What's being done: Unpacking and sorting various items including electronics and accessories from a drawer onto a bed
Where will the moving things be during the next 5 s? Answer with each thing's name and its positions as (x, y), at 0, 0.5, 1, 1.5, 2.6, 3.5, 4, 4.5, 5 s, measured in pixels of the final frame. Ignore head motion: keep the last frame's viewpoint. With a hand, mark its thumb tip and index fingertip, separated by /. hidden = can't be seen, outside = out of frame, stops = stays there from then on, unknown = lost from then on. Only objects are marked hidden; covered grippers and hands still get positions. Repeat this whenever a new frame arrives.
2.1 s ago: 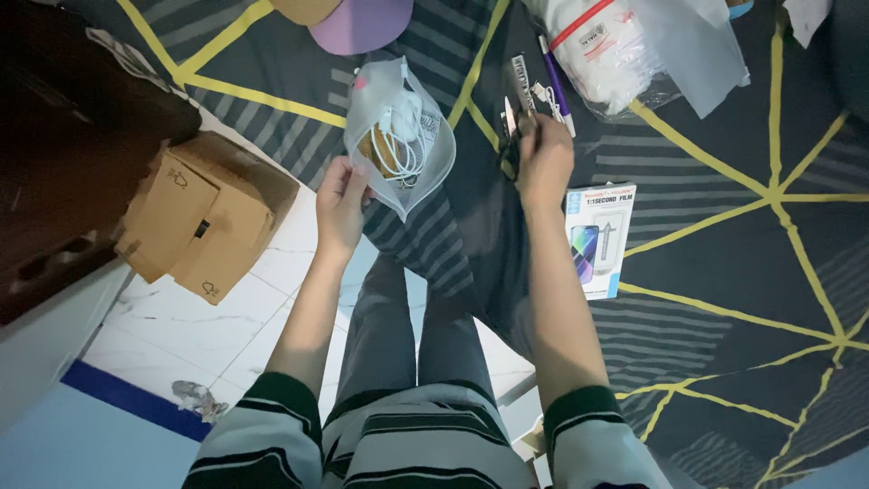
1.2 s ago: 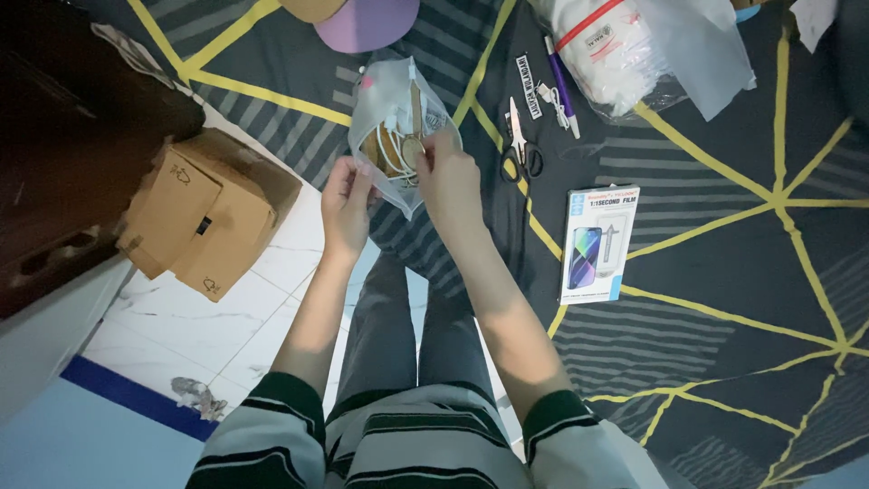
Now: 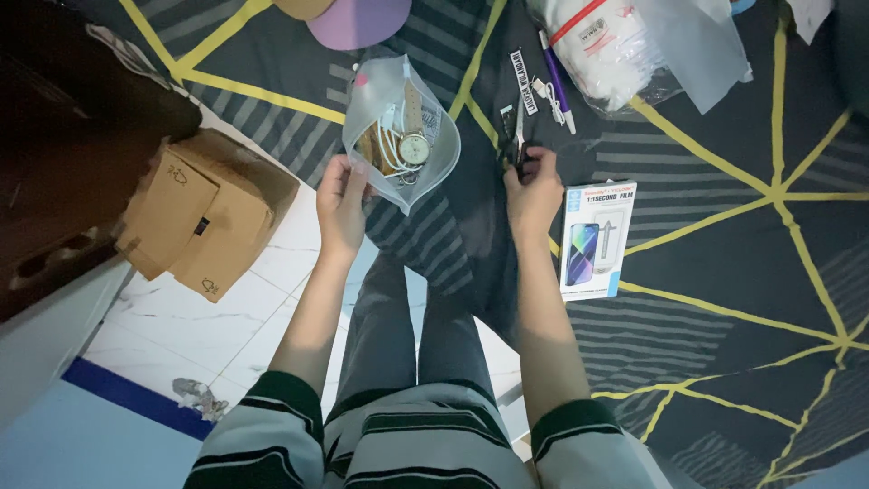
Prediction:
wristwatch with tan strap: (414, 147) (418, 148) (420, 120) hidden hidden hidden hidden hidden hidden
black-handled scissors: (520, 143) (428, 181) (387, 144) (414, 141) (409, 140) (407, 147) (405, 146) (403, 146) (402, 136)
small black clip-like accessory: (506, 117) (506, 117) (506, 117) (510, 124) (403, 163) hidden hidden hidden hidden
black and white lettered strip: (523, 83) (523, 83) (523, 83) (523, 83) (523, 83) (512, 77) (512, 83) (503, 86) (383, 152)
right hand: (511, 168)/(530, 153) (442, 198)/(434, 178) (393, 161)/(395, 146) (507, 149)/(517, 131) (407, 162)/(413, 150) (499, 98)/(515, 76) (503, 108)/(521, 95) (512, 97)/(513, 99) (394, 159)/(395, 156)

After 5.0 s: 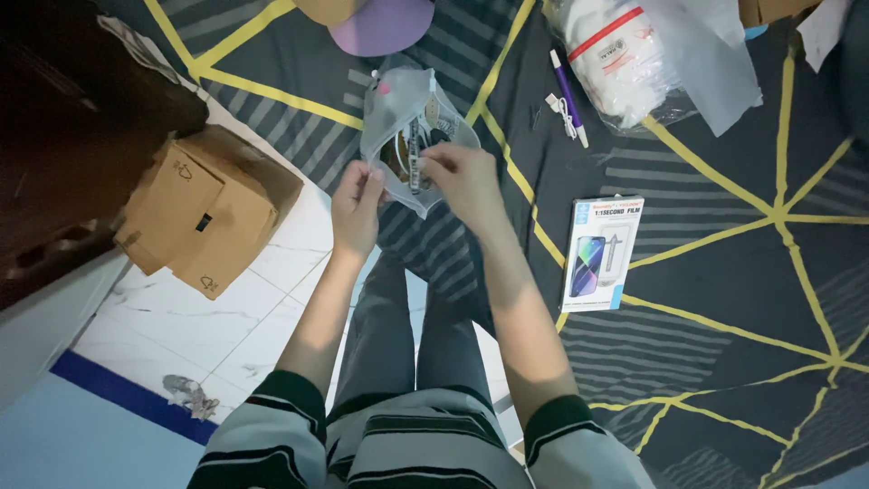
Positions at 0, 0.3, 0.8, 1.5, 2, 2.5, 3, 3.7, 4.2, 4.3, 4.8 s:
black-handled scissors: (430, 139) (424, 139) (426, 147) (428, 147) (432, 139) (433, 143) (441, 140) (441, 141) (446, 143) stops
purple pen with white ends: (569, 98) (569, 98) (569, 98) (569, 98) (569, 98) (569, 98) (576, 96) (495, 155) (424, 155) (427, 172) (441, 165)
right hand: (422, 161)/(421, 157) (405, 170)/(419, 159) (532, 120)/(546, 118) (495, 135)/(499, 126) (425, 158)/(431, 147) (476, 139)/(481, 128) (579, 130)/(593, 122) (491, 188)/(487, 194) (421, 194)/(441, 203) (427, 209)/(444, 219) (436, 199)/(452, 217)

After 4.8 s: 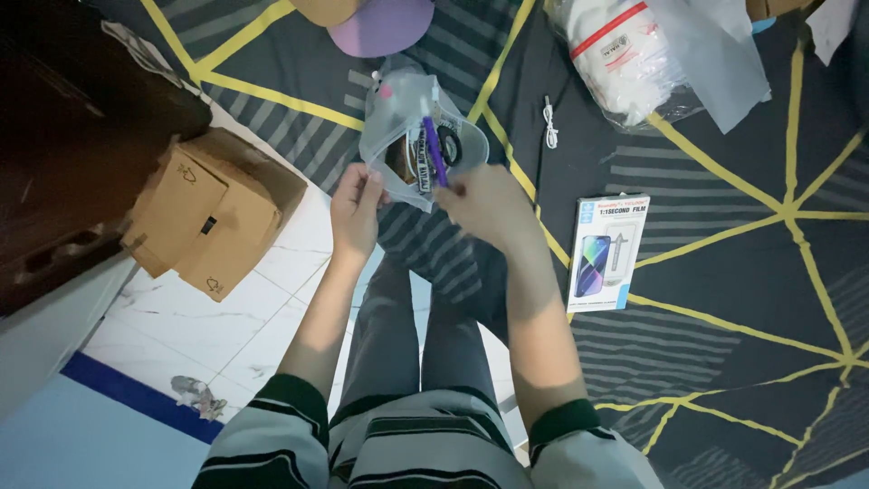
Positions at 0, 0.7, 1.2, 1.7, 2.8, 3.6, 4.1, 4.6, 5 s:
translucent zip pouch: (418, 139) (413, 138) (415, 141) (411, 142) (423, 159) (456, 208) (446, 200) stops
black-handled scissors: (445, 144) (444, 140) (443, 145) (441, 146) (439, 163) hidden hidden hidden hidden
black and white lettered strip: (421, 160) (428, 142) (428, 156) (425, 157) (420, 172) (459, 218) (453, 199) (447, 188) (452, 194)
purple pen with white ends: (434, 152) (413, 143) (415, 147) (413, 148) (412, 160) (454, 217) (457, 190) (453, 179) (457, 180)
small coiled white cable: (550, 122) (550, 122) (546, 125) (490, 141) (449, 159) hidden hidden hidden hidden
white paper card: (831, 27) (831, 27) (831, 27) (831, 27) (831, 27) (831, 27) (831, 27) outside outside
left hand: (376, 175)/(380, 185) (372, 176)/(377, 182) (371, 178)/(377, 186) (368, 176)/(374, 183) (384, 179)/(387, 188) (466, 174)/(440, 150) (437, 150)/(432, 143) (430, 148)/(423, 139) (432, 153)/(438, 130)
right hand: (435, 195)/(453, 212) (427, 181)/(427, 168) (543, 141)/(555, 126) (498, 155)/(500, 147) (467, 147)/(463, 157) (474, 194)/(474, 197) (632, 92)/(626, 91) (680, 36)/(662, 44) (662, 58)/(654, 64)

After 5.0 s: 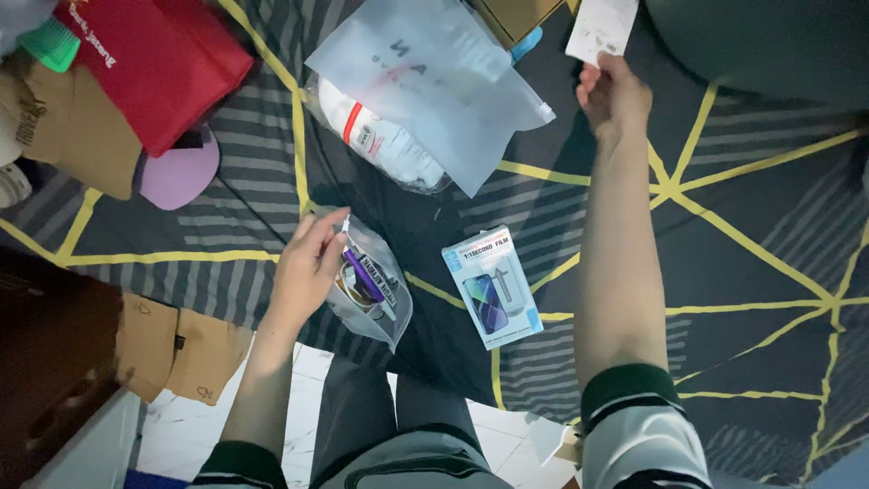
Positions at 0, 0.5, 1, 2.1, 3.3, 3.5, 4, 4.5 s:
translucent zip pouch: (367, 281) (360, 306) (355, 321) (344, 319) (348, 312) (348, 315) (345, 316) (341, 319)
black and white lettered strip: (377, 277) (373, 300) hidden hidden hidden hidden hidden hidden
purple pen with white ends: (364, 276) (358, 297) hidden hidden hidden hidden hidden hidden
white paper card: (603, 27) (580, 209) (315, 471) outside outside outside outside outside
left hand: (344, 238)/(346, 210) (333, 262)/(328, 233) (339, 264)/(332, 236) (337, 253)/(339, 249) (328, 240)/(326, 239) (323, 240)/(321, 239) (323, 240)/(320, 237) (317, 242)/(314, 238)
right hand: (605, 55)/(598, 62) (577, 196)/(573, 184) (394, 356)/(404, 344) (356, 324)/(381, 312) (332, 269)/(345, 264) (336, 282)/(350, 275) (343, 293)/(354, 283) (343, 305)/(354, 299)

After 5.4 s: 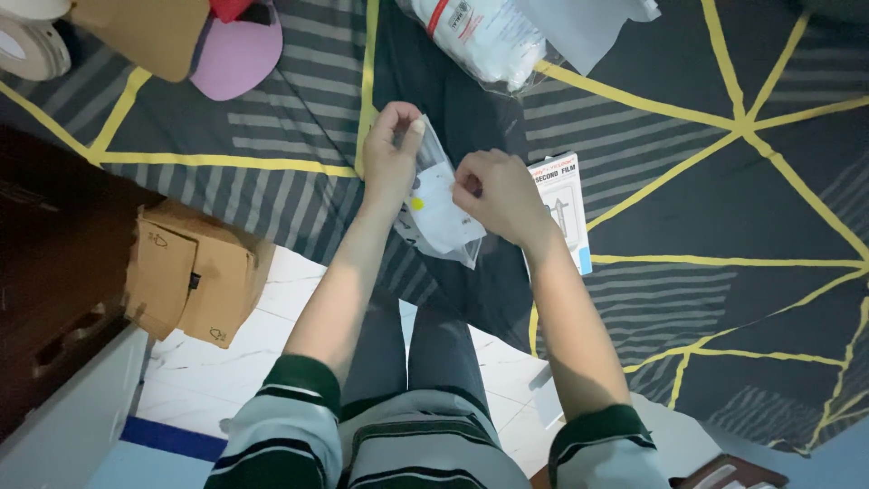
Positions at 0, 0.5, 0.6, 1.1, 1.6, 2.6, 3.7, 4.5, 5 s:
translucent zip pouch: (436, 198) (437, 181) (433, 175) (434, 164) (435, 162) (455, 171) (454, 181) (427, 198) (434, 225)
white paper card: (444, 211) (446, 192) (436, 178) (436, 171) (437, 167) (465, 186) (460, 190) (436, 204) (452, 223)
left hand: (421, 122)/(419, 119) (480, 221)/(435, 192) (486, 230)/(449, 210) (464, 205)/(447, 202) (458, 211)/(451, 202) (449, 200)/(441, 207) (453, 115)/(449, 115) (389, 125)/(385, 132) (417, 216)/(402, 185)
right hand: (454, 188)/(465, 186) (454, 181)/(462, 176) (452, 182)/(463, 178) (455, 188)/(463, 185) (454, 151)/(463, 147) (480, 142)/(490, 137) (466, 167)/(479, 169) (492, 250)/(499, 252) (467, 263)/(505, 230)

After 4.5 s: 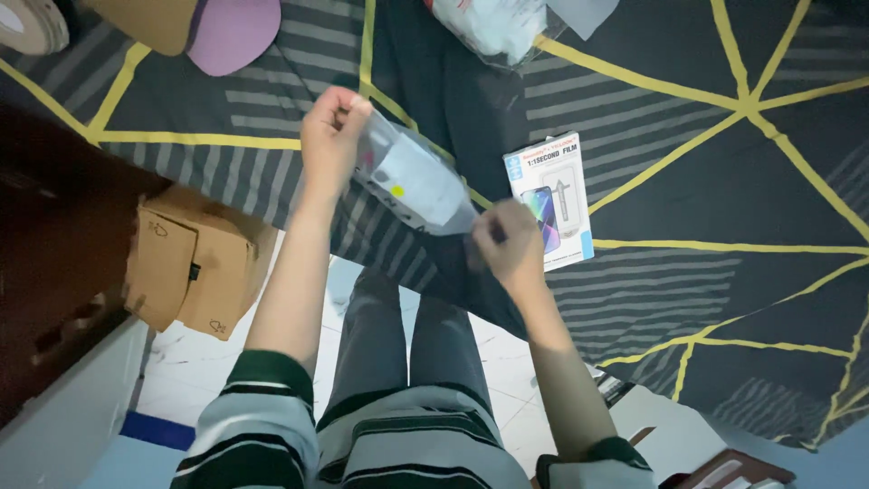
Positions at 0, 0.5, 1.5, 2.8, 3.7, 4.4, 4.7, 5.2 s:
translucent zip pouch: (411, 174) (426, 202) (616, 462) (652, 438) (661, 438) (661, 438) (661, 438) hidden
white paper card: (420, 179) (441, 198) (633, 474) (667, 443) hidden hidden hidden hidden
left hand: (365, 103)/(363, 110) (403, 193)/(388, 163) (648, 481)/(637, 439) (662, 423)/(675, 398) (620, 433)/(615, 416) (561, 356)/(547, 334) (496, 289)/(490, 275) (525, 147)/(507, 70)
right hand: (480, 221)/(487, 223) (459, 237)/(499, 202) outside/(597, 475) (662, 463)/(655, 459) (614, 450)/(613, 444) (613, 396)/(610, 377) (567, 346)/(567, 328) (575, 130)/(620, 95)

